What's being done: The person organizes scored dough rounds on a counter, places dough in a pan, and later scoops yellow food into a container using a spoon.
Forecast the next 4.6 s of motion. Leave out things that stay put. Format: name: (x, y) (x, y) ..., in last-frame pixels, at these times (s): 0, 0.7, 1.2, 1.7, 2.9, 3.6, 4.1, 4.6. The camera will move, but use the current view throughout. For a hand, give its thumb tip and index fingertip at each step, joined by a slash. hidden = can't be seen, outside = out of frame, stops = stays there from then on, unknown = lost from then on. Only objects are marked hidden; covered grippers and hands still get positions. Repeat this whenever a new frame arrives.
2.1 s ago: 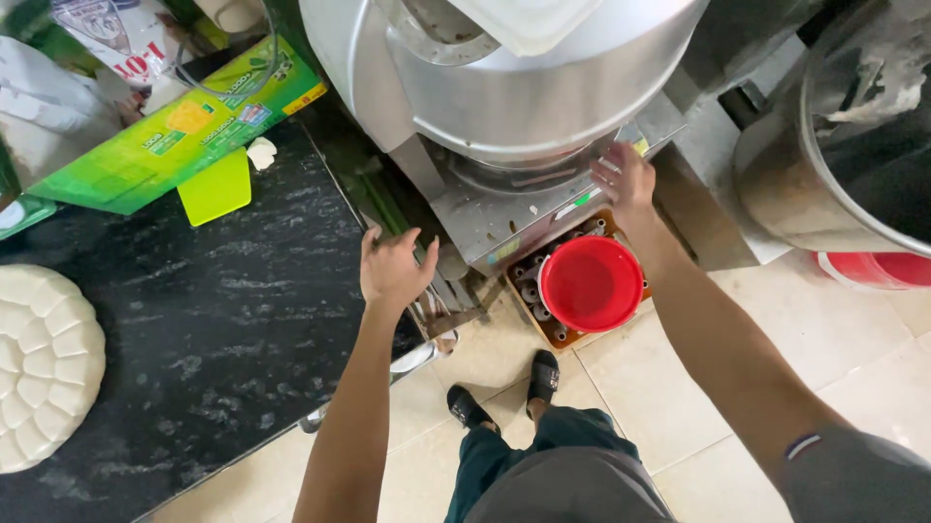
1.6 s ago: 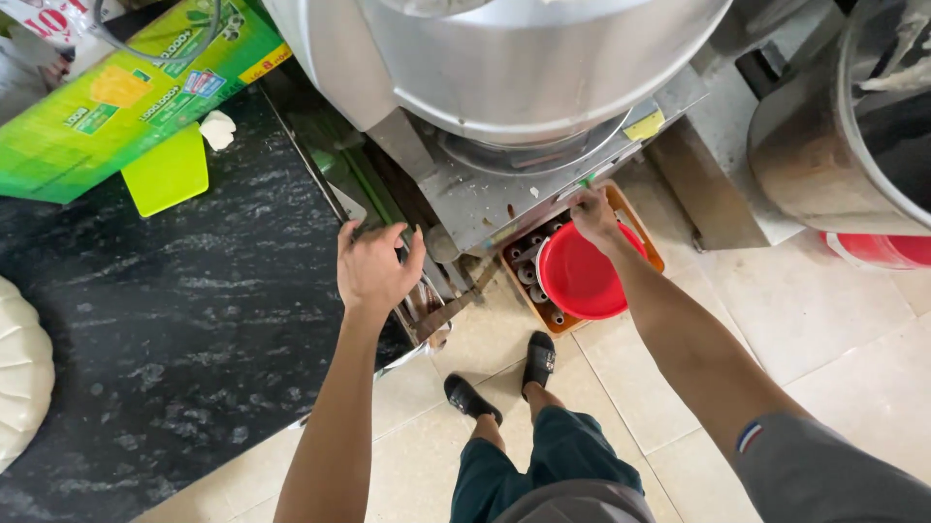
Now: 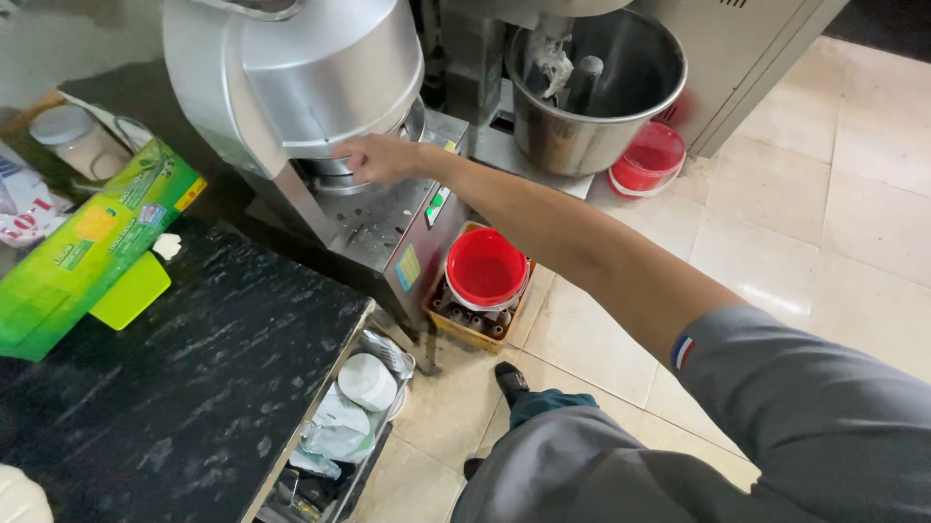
round metal pan: (354, 177) (354, 177) (354, 177) (354, 177) (397, 165) (498, 200) (219, 415) outside
large dough round: hidden hidden hidden hidden (394, 194) (511, 218) (271, 359) outside
right hand: (357, 183)/(331, 154) (421, 188)/(410, 180) (412, 176)/(410, 183) (414, 174)/(407, 186) (438, 166)/(422, 182) (577, 190)/(577, 195) (218, 291)/(232, 282) outside

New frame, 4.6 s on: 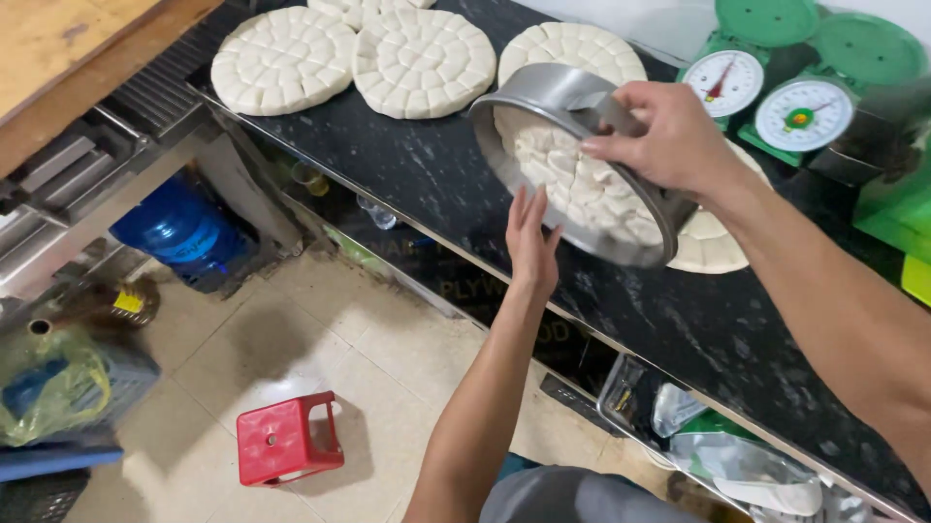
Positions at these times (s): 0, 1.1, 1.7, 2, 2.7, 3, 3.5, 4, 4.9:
round metal pan: (579, 160) (542, 56) (868, 204) outside outside outside outside outside hidden
large dough round: (575, 182) (532, 178) stops
left hand: (534, 198)/(522, 186) (470, 232)/(466, 228) (697, 247)/(709, 243) (859, 391)/(865, 378) outside outside outside outside (346, 173)/(364, 176)
right hand: (593, 149)/(603, 130) (549, 111)/(566, 90) outside outside outside outside outside outside (458, 106)/(453, 111)

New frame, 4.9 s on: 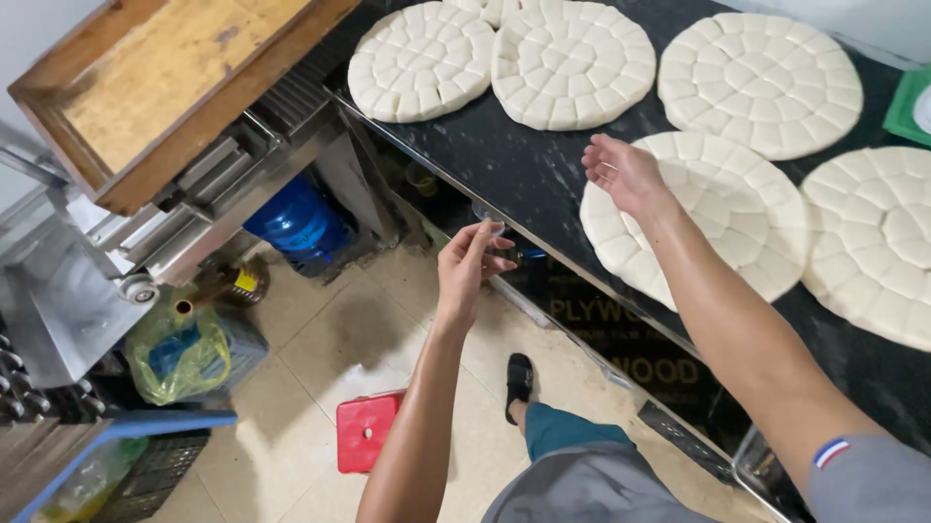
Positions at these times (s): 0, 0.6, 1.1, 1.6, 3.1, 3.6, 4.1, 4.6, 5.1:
small dough ball: hidden (596, 100) (590, 155) (526, 144) (457, 141) (472, 148) (500, 144) (525, 138) (522, 128)
left hand: (484, 227)/(501, 228) (529, 109)/(532, 112) (541, 147)/(569, 120) (516, 114)/(543, 98) (428, 53)/(440, 36) stops
right hand: (603, 141)/(593, 144) (584, 92)/(597, 97) (599, 160)/(627, 161) (521, 153)/(538, 145) (468, 145)/(473, 140) (476, 150)/(482, 147) (502, 148)/(507, 145) (525, 143)/(528, 143) (528, 134)/(532, 136)

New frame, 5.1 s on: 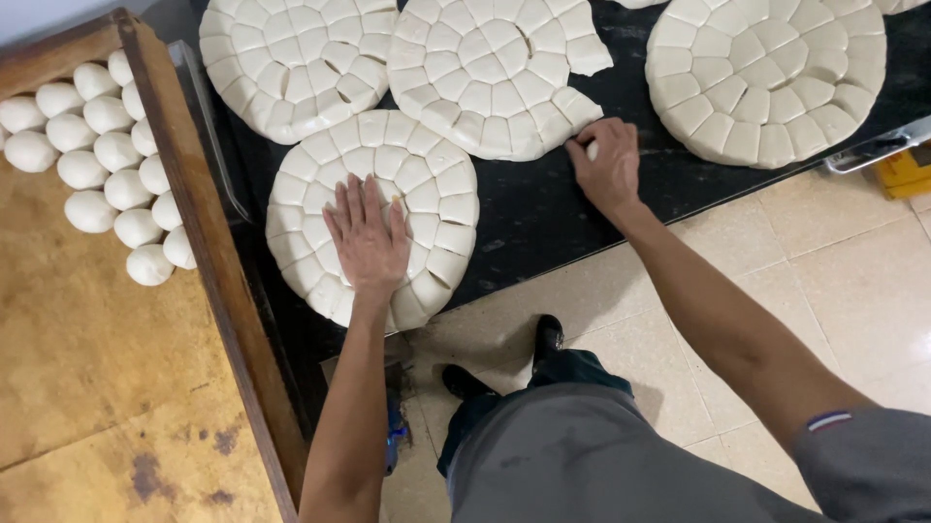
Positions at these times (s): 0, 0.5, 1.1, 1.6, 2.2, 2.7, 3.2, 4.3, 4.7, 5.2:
small dough ball: (595, 151) (604, 160) (345, 131) outside outside stops
small dough ball: hidden hidden hidden hidden hidden hidden (585, 99) (615, 132) (632, 143) (620, 141)
left hand: (397, 204)/(366, 176) (356, 203)/(335, 181) (61, 236)/(39, 226) (60, 211)/(38, 199) (52, 207)/(34, 197) (197, 83)/(176, 52) (544, 113)/(537, 90) (494, 135)/(497, 96) stops
right hand: (575, 150)/(588, 147) (581, 159)/(596, 151) (343, 162)/(329, 120) outside outside (518, 67)/(526, 46) (574, 95)/(598, 85) (590, 123)/(611, 119) (602, 142)/(619, 136) (593, 142)/(607, 139)

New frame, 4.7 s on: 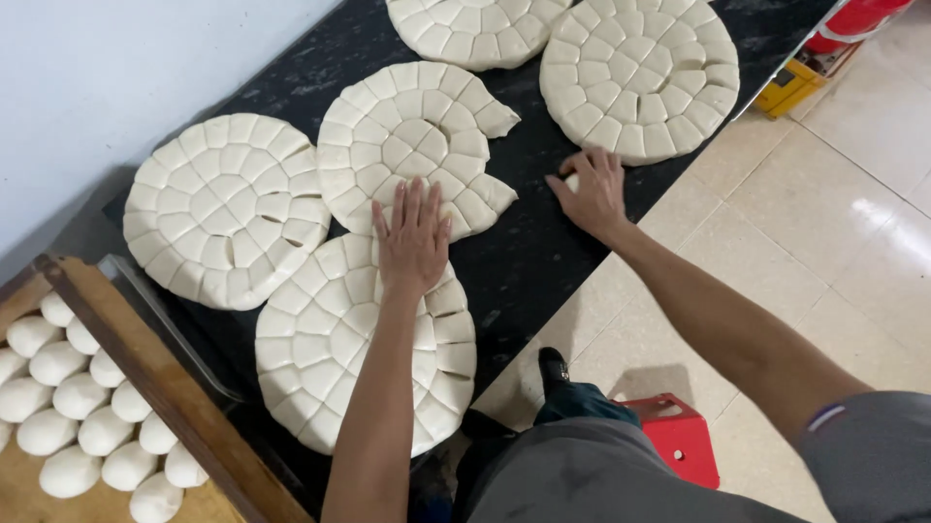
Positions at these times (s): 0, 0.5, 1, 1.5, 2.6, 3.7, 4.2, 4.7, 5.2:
small dough ball: (576, 183) (565, 185) (558, 192) (550, 198) (580, 217) outside outside hidden hidden
left hand: (447, 219)/(434, 184) (449, 222)/(435, 188) (449, 223)/(434, 189) (448, 222)/(434, 187) (365, 279)/(344, 258) (30, 486)/outside (23, 494)/outside (210, 327)/(195, 306) (487, 245)/(467, 202)
right hand: (549, 190)/(561, 180) (540, 193)/(551, 186) (536, 193)/(547, 185) (531, 200)/(542, 196) (571, 238)/(568, 197) outside outside (413, 164)/(406, 141) (494, 200)/(507, 186)

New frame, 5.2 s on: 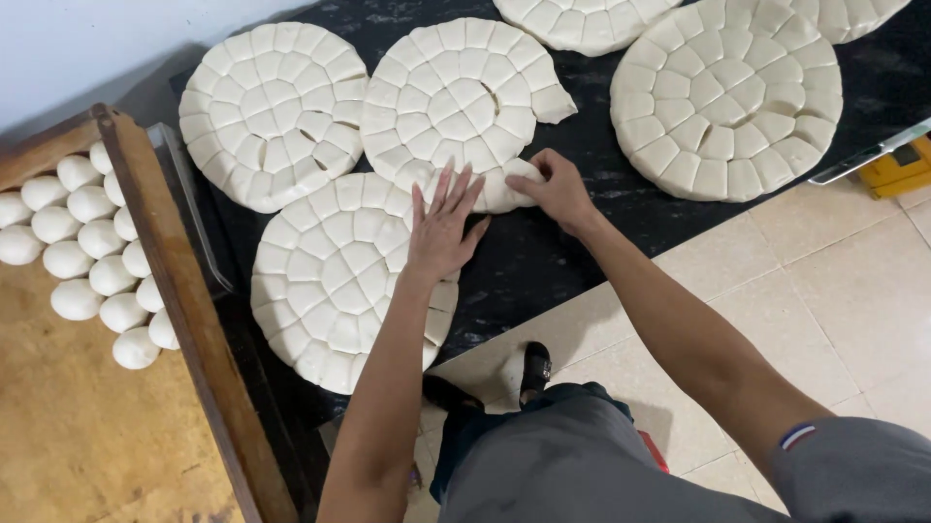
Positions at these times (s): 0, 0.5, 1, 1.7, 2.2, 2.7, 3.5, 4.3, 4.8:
small dough ball: (521, 180) (589, 216) (599, 221) (555, 218) (556, 229) (561, 234) (568, 195) (51, 272) outside
left hand: (486, 225)/(480, 177) (494, 233)/(480, 179) (494, 240)/(479, 181) (497, 242)/(482, 180) (497, 243)/(481, 181) (496, 242)/(480, 181) (491, 231)/(472, 180) (32, 340)/(31, 320) (36, 343)/(41, 323)
right hand: (510, 184)/(529, 174) (574, 200)/(580, 192) (575, 214)/(584, 209) (535, 215)/(546, 209) (539, 217)/(549, 213) (546, 222)/(553, 216) (550, 192)/(561, 181) (78, 286)/(17, 257) (35, 277)/outside

